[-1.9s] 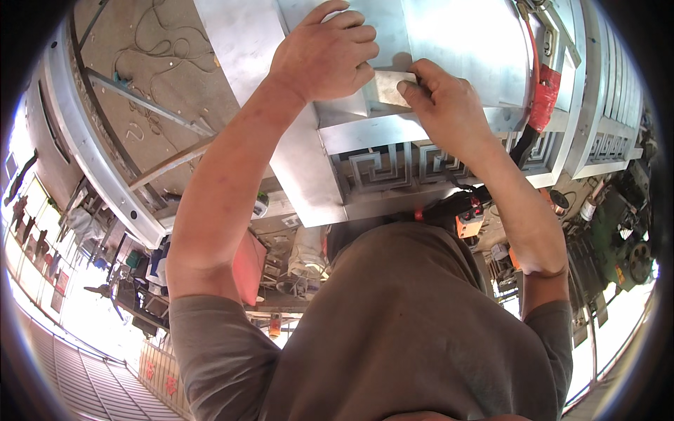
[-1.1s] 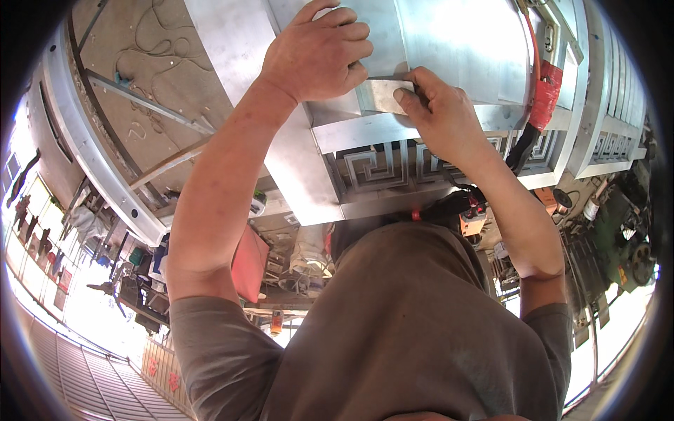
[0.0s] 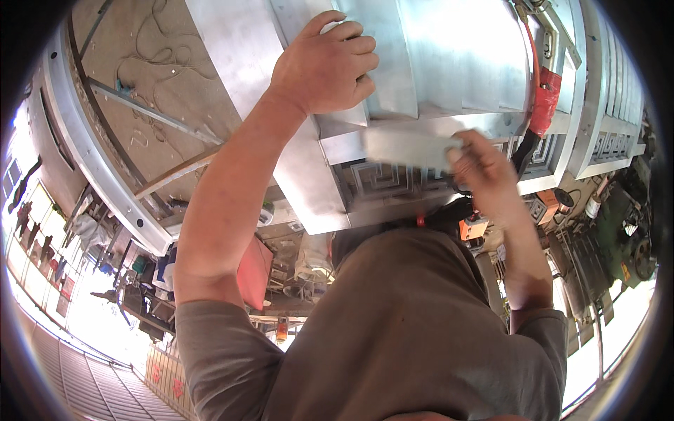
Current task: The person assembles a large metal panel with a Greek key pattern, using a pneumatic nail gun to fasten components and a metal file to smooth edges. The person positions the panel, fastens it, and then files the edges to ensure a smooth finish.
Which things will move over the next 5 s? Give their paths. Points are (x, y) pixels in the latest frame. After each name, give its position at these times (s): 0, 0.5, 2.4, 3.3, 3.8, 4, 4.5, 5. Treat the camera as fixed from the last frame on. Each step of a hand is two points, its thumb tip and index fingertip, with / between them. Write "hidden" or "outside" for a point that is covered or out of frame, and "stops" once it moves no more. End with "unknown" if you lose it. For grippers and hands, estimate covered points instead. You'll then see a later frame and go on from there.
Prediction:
small flat rectangular metal bar: (411, 145) (311, 176) stops
JASIC welding gun with red-taped handle: (553, 46) (553, 46) (594, 385) outside outside outside outside outside
left hand: (361, 70)/(359, 64) (361, 70)/(359, 66) (374, 74)/(368, 67) (371, 83)/(368, 77) (370, 87)/(370, 77) (371, 87)/(369, 78) stops
right hand: (449, 153)/(447, 141) (374, 188)/(375, 169) unknown

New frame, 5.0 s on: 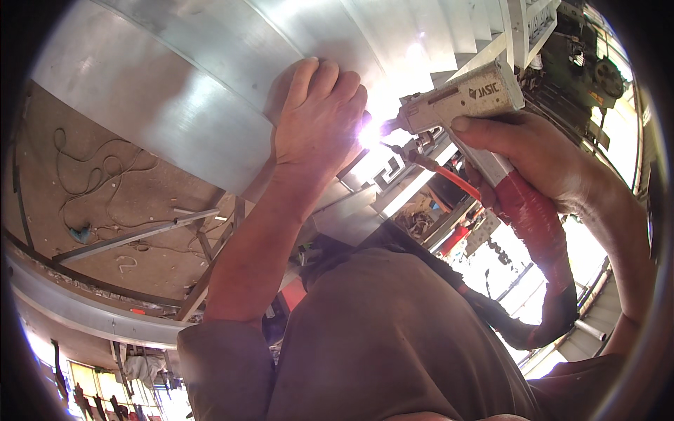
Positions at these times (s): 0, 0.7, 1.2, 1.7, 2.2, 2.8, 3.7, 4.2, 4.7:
JASIC welding gun with red-taped handle: (468, 106) (468, 112) (471, 118) (493, 126) (551, 166) (551, 213) (582, 155) (598, 134) (602, 73)
left hand: (354, 106)/(348, 103) (355, 107)/(348, 105) (353, 107)/(348, 104) (352, 110)/(347, 104) (341, 108)/(335, 110) (321, 86)/(309, 89) (442, 135)/(434, 118) (467, 107)/(459, 88) (505, 71)/(499, 54)
right hand: (461, 130)/(437, 133) (461, 123)/(460, 157) (467, 143)/(454, 154) (498, 152)/(483, 160) (562, 185)/(530, 188) (543, 225)/(529, 210) (579, 165)/(573, 151) (595, 139)/(590, 127) (601, 77)/(593, 70)

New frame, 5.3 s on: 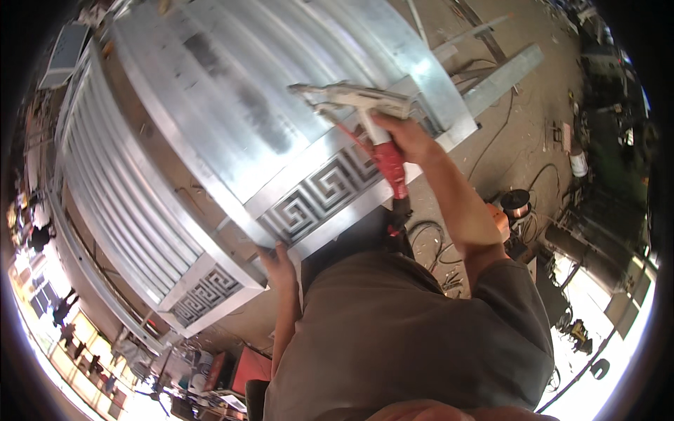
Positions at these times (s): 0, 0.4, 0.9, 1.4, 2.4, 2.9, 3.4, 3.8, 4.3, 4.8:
left hand: (278, 242)/(258, 240) (274, 242)/(252, 246) (271, 243)/(251, 251) (274, 242)/(250, 253) (282, 242)/(254, 256) (271, 243)/(252, 254) (268, 242)/(250, 255) (269, 243)/(251, 256) (269, 243)/(251, 256) (274, 241)/(257, 252)
right hand: (371, 116)/(364, 120) (355, 112)/(343, 113) (355, 113)/(346, 115) (374, 132)/(373, 131) (388, 83)/(395, 47) (425, 74)/(433, 65) stops

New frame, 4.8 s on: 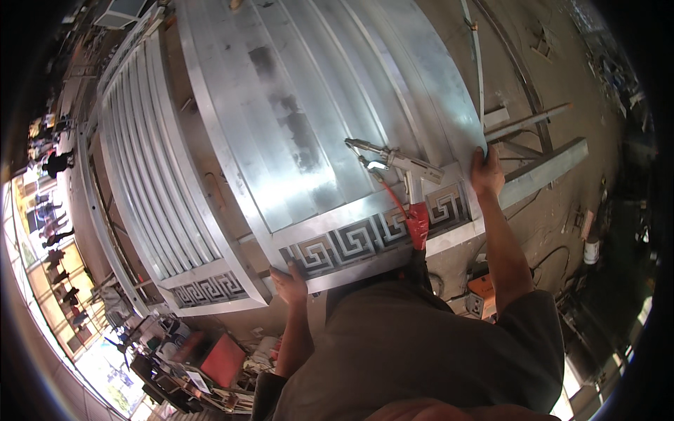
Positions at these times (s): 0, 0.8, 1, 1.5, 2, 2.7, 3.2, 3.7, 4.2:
right hand: (478, 149)/(487, 146) (483, 144)/(492, 143) (483, 144)/(491, 142) (483, 141)/(490, 139) (482, 141)/(490, 138) (482, 138)/(490, 134) stops

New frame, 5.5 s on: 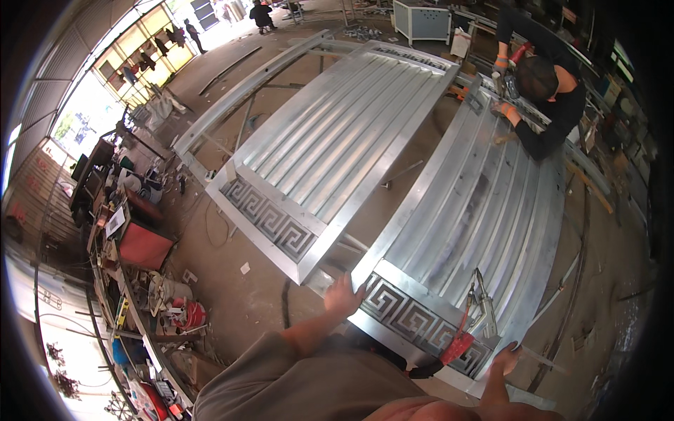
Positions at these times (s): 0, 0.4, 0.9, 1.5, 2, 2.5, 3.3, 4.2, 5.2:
left hand: (363, 287)/(347, 275) (363, 287)/(348, 275) (363, 287)/(347, 275) (363, 287)/(347, 274) (360, 289)/(343, 275) (354, 286)/(336, 271) stops

